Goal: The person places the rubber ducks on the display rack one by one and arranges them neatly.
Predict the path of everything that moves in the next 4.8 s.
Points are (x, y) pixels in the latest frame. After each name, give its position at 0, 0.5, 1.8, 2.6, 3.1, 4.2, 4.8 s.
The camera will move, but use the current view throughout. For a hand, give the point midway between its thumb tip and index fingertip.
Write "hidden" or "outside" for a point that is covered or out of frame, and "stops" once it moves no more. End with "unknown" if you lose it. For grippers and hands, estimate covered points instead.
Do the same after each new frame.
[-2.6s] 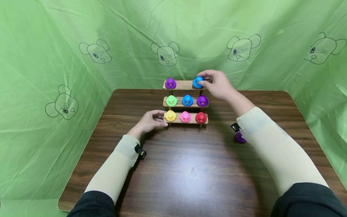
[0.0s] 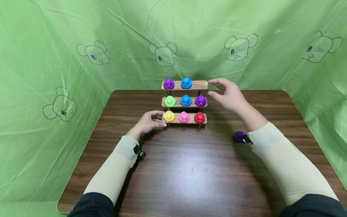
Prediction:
purple rubber duck: (240, 136) (240, 136) (241, 137) (241, 135) (241, 135) (241, 132) (239, 118)
right hand: (209, 86) (224, 96) (242, 131) (240, 134) (240, 135) (242, 131) (240, 116)

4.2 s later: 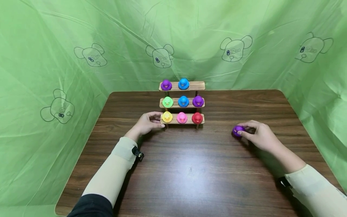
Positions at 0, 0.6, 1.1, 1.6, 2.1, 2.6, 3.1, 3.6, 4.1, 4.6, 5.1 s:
purple rubber duck: (238, 131) (236, 118) (231, 104) (226, 96) (219, 91) (215, 88) (211, 86) (208, 84) (202, 83) (199, 83) (198, 83)
right hand: (239, 130) (236, 116) (232, 103) (227, 95) (220, 89) (215, 86) (212, 83) (207, 82) (202, 80) (198, 79) (196, 80)

